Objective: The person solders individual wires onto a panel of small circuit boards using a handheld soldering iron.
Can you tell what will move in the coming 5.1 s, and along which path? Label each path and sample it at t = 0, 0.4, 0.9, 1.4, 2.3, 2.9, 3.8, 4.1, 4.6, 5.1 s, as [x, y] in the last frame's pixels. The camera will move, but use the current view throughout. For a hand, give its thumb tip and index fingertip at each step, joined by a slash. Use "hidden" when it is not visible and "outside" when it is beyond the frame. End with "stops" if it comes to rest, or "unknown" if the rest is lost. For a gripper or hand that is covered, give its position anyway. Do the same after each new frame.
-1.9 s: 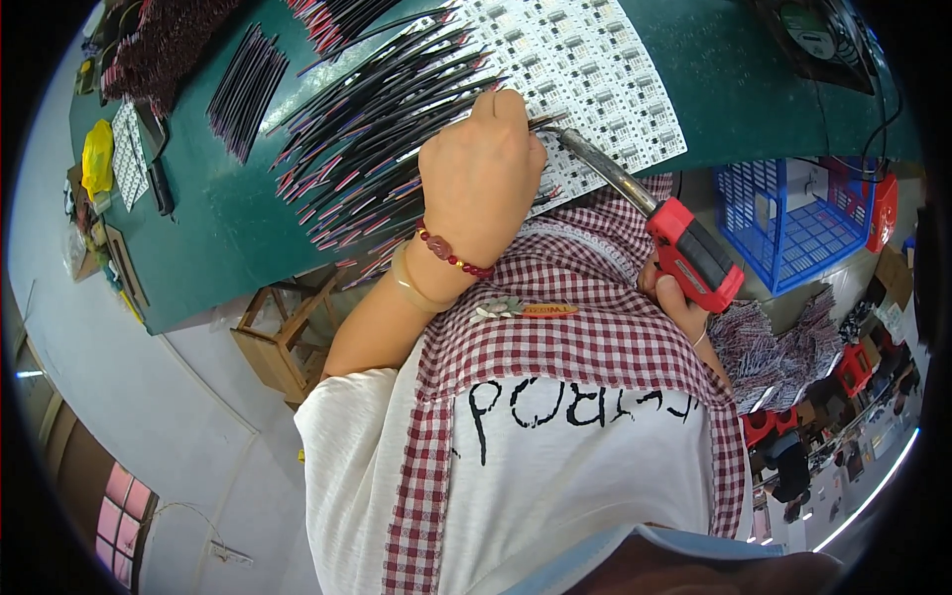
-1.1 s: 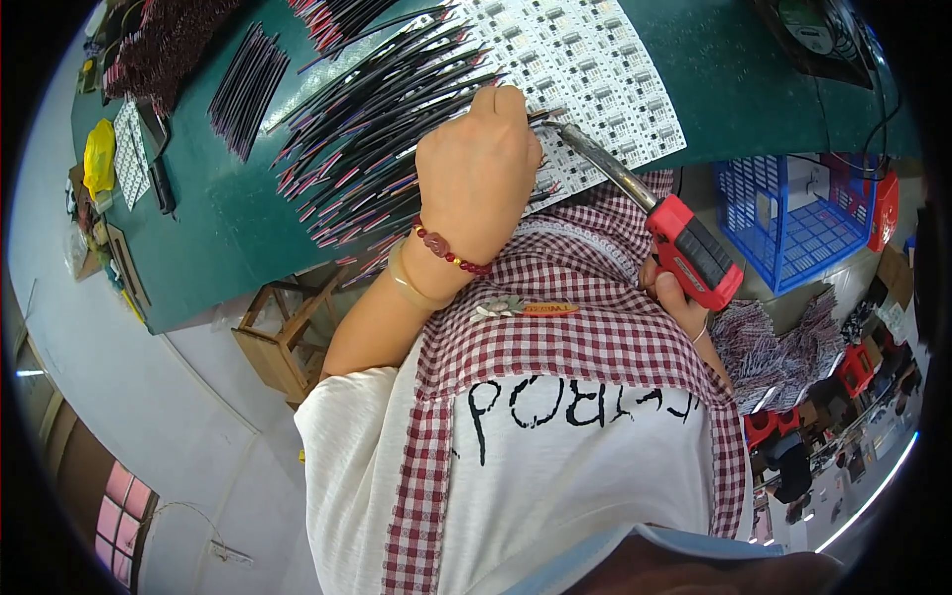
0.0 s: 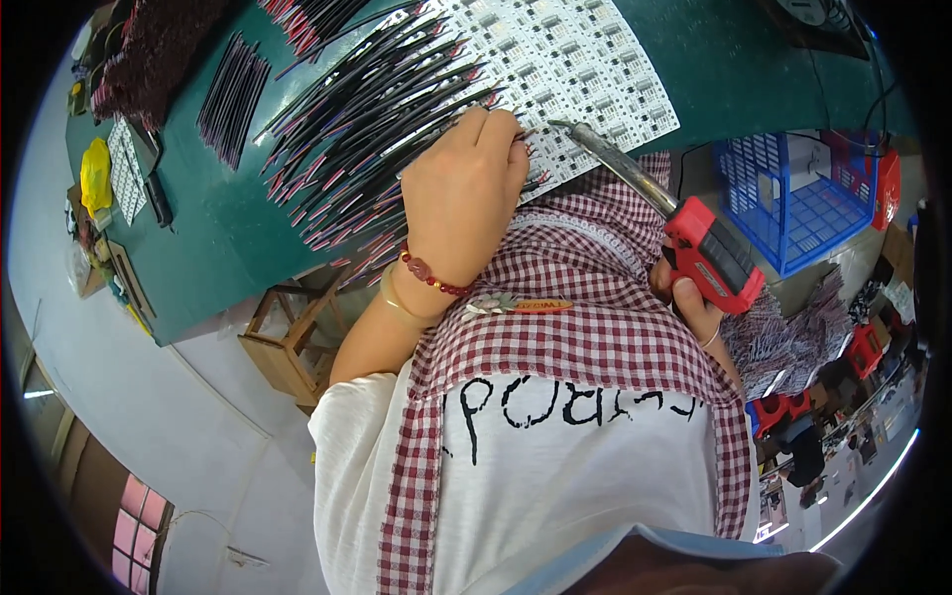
red soldering gun: [699, 241] [692, 239] [687, 239] [688, 240] [693, 245] [691, 248] [724, 259] [698, 260] [697, 255] [703, 260]
few black wires with red tips: [522, 135] [526, 136] [527, 135] [529, 134] [533, 138] [536, 151] [539, 173] [538, 167] hidden hidden
left hand: [510, 143]/[509, 139] [517, 142]/[505, 148] [519, 144]/[505, 148] [521, 139]/[508, 143] [521, 141]/[511, 143] [517, 143]/[513, 147] [520, 173]/[526, 164] [526, 171]/[519, 170] [536, 165]/[525, 166] [536, 164]/[524, 165]
right hand: [675, 278]/[668, 244] [664, 280]/[657, 257] [660, 281]/[654, 260] [662, 282]/[660, 249] [668, 287]/[659, 267] [666, 287]/[657, 270] [700, 300]/[684, 246] [675, 302]/[666, 261] [672, 295]/[663, 265] [679, 301]/[669, 269]

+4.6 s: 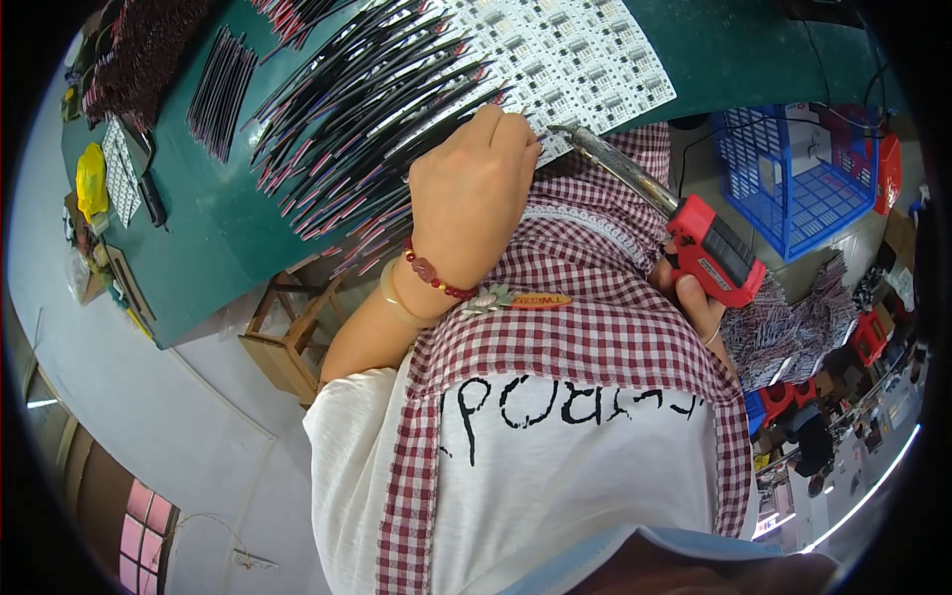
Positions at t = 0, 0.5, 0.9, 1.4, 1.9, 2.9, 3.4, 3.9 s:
red soldering gun: [702, 238] [709, 243] [699, 239] [708, 241] [696, 244] [753, 224] [807, 146] [831, 124]
left hand: [531, 147]/[519, 148] [530, 145]/[518, 147] [526, 140]/[517, 141] [526, 138]/[516, 141] [526, 140]/[519, 145] [524, 138]/[519, 144] outside outside
right hand: [677, 281]/[667, 249] [684, 287]/[673, 253] [672, 282]/[667, 255] [679, 287]/[673, 249] [668, 285]/[666, 252] [735, 267]/[709, 204] [798, 190]/[758, 139] [822, 159]/[784, 109]

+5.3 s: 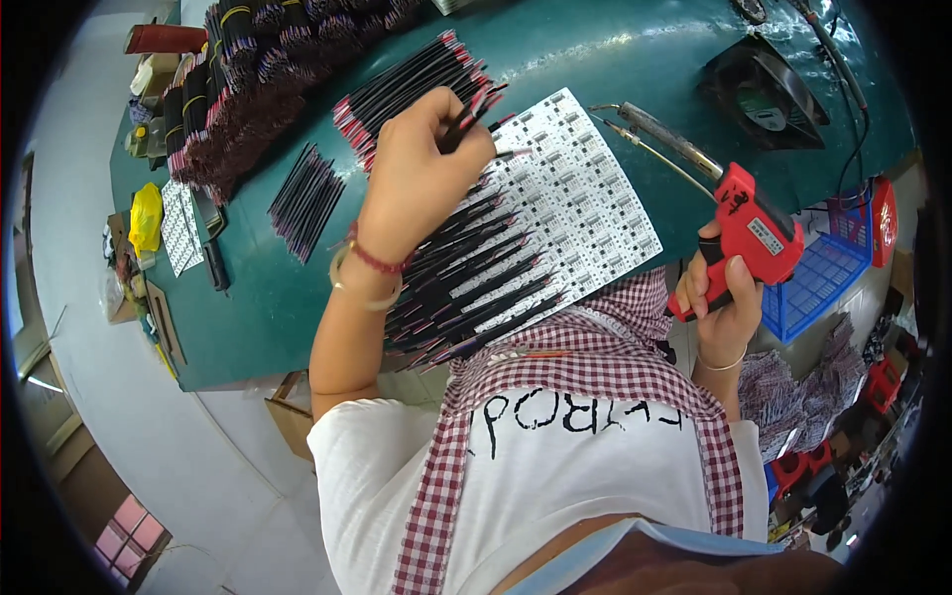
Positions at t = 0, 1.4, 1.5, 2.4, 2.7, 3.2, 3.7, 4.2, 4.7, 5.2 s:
red soldering gun: [747, 213] [661, 188] [659, 187] [669, 190] [658, 187] [662, 191] [656, 192] [660, 194] [665, 198] [657, 202]
handful of black wires with red tips: [461, 125] [491, 149] stops
left hand: [479, 135]/[467, 145] [495, 154]/[480, 153] stops
right hand: [741, 252]/[709, 228] [650, 231]/[637, 221] [647, 231]/[634, 222] [660, 229]/[643, 214] [648, 229]/[634, 219] [649, 231]/[635, 221] [646, 233]/[634, 226] stops

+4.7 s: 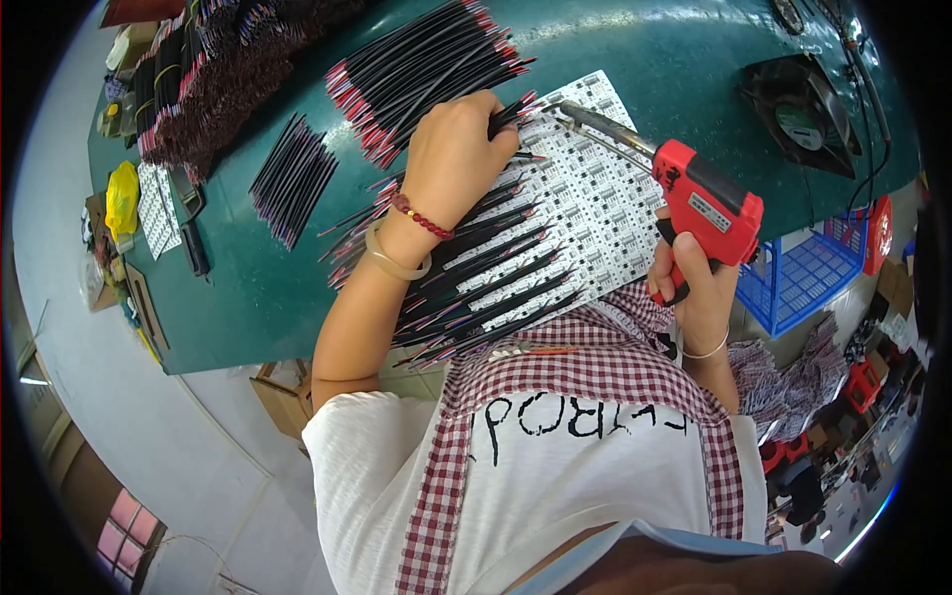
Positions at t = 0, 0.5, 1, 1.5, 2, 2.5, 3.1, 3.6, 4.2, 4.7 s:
red soldering gun: [695, 193] [685, 196] [686, 198] [721, 196] [737, 206] [697, 214] [719, 235] [693, 220] [698, 217] [689, 221]
handful of black wires with red tips: [503, 118] [500, 115] [502, 117] [491, 105] [487, 154] [517, 148] [526, 153] [523, 151] [521, 148] [521, 143]
left hand: [509, 126]/[493, 117] [511, 125]/[496, 114] [511, 125]/[498, 114] [497, 117]/[480, 111] [494, 150]/[479, 140] [535, 151]/[510, 150] [547, 161]/[522, 152] [532, 158]/[511, 151] [529, 154]/[508, 149] [537, 149]/[513, 145]
right hand: [675, 235]/[662, 220] [672, 235]/[657, 223] [669, 238]/[660, 242] [706, 235]/[686, 210] [721, 243]/[702, 218] [683, 256]/[667, 234] [702, 273]/[684, 250] [676, 260]/[664, 246] [682, 258]/[667, 239] [675, 262]/[665, 268]

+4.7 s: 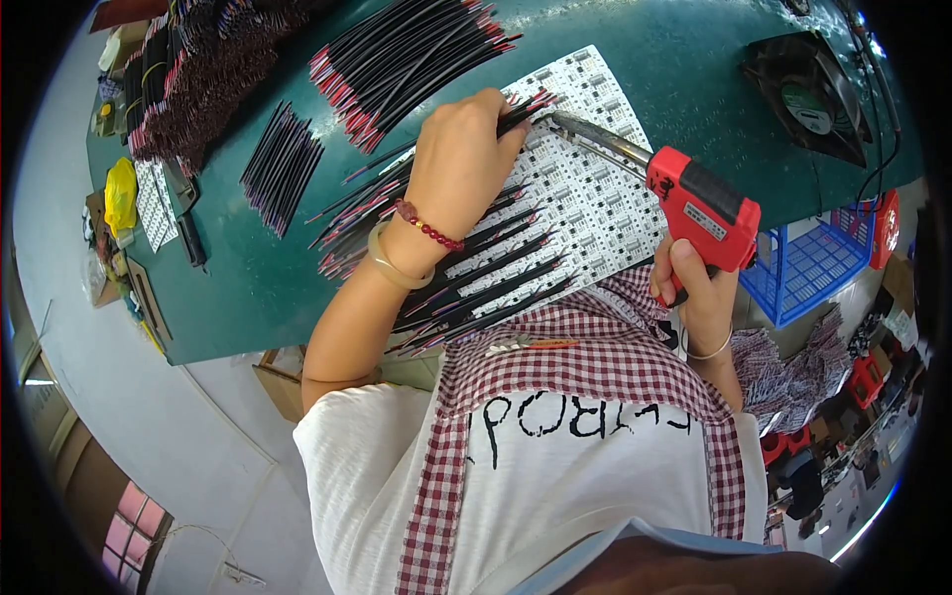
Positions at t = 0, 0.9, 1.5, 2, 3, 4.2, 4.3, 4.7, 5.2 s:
red soldering gun: [690, 198] [695, 209] [699, 215] [742, 230] [685, 203] [708, 221] [702, 221] [692, 224] [702, 223]
handful of black wires with red tips: [510, 119] [511, 115] [514, 116] [504, 116] [508, 116] [503, 145] [506, 143] [509, 150] [513, 148]
left hand: [527, 125]/[502, 121] [522, 128]/[503, 122] [522, 126]/[502, 124] [506, 128]/[497, 111] [514, 129]/[494, 126] [518, 150]/[498, 146] [519, 150]/[496, 149] stops
right hand: [675, 241]/[666, 248] [676, 250]/[665, 257] [675, 255]/[663, 242] [714, 265]/[700, 228] [663, 248]/[658, 256] [689, 262]/[673, 229] [683, 261]/[668, 235] [671, 263]/[664, 273] [676, 266]/[669, 268]

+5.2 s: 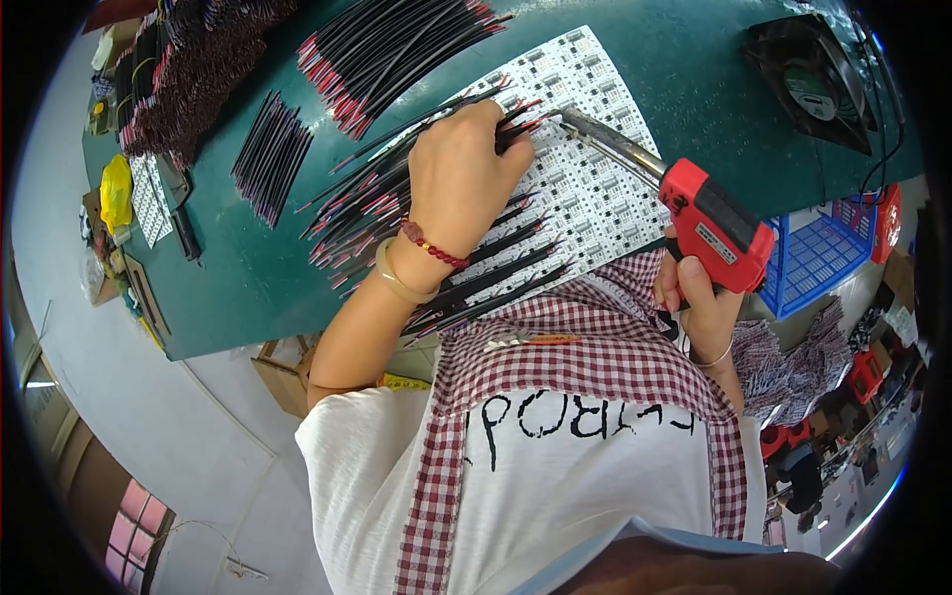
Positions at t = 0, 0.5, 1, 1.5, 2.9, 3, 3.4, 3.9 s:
red soldering gun: [705, 214] [700, 220] [715, 224] [700, 226] [742, 239] [748, 241] [712, 238] [704, 235]
handful of black wires with red tips: [509, 134] [509, 126] [509, 124] [509, 126] [484, 126] [475, 149] [507, 155] [521, 148]
left hand: [517, 138]/[493, 141] [518, 135]/[500, 134] [520, 134]/[499, 132] [521, 133]/[507, 126] [485, 131]/[485, 110] [482, 150]/[484, 124] [526, 158]/[512, 153] [527, 159]/[507, 156]
right hand: [678, 258]/[671, 259] [679, 260]/[673, 266] [692, 264]/[677, 232] [676, 265]/[668, 250] [716, 274]/[698, 234] [723, 275]/[702, 236] [689, 278]/[677, 239] [680, 274]/[667, 239]

